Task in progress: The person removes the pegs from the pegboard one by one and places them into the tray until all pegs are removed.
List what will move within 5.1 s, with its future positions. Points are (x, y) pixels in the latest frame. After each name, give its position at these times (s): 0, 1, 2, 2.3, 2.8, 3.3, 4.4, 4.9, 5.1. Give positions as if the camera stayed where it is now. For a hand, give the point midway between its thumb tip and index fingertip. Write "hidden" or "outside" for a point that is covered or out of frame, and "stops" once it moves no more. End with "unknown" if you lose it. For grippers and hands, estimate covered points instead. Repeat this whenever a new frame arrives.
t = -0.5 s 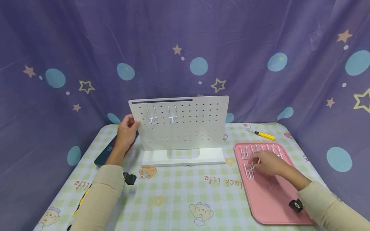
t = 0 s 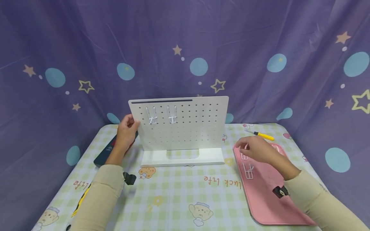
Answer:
white wire peg hook: (172, 116) (172, 116) (171, 116) (171, 116) (171, 116) (171, 116) (225, 131) (249, 140) (256, 149)
right hand: (234, 150) (181, 121) (168, 119) (168, 119) (168, 118) (167, 118) (221, 132) (245, 143) (252, 149)

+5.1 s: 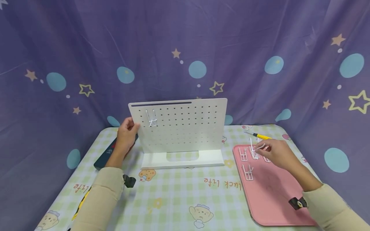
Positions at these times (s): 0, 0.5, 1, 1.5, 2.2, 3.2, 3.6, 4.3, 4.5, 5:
white wire peg hook: (255, 150) (261, 166) (260, 172) stops
right hand: (251, 150) (256, 166) (257, 173) (256, 174) (263, 166) (215, 132) (187, 127) (151, 122) (148, 121) (147, 121)

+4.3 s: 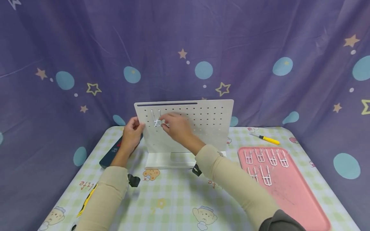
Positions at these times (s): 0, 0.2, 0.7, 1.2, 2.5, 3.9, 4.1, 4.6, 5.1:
white wire peg hook: (157, 119) (157, 120) (157, 119) (156, 119) (155, 119) (205, 132) (219, 135) (257, 147) (281, 164)
right hand: (156, 122) (153, 121) (152, 121) (152, 121) (151, 121) (202, 136) (215, 138) (254, 149) (277, 166)

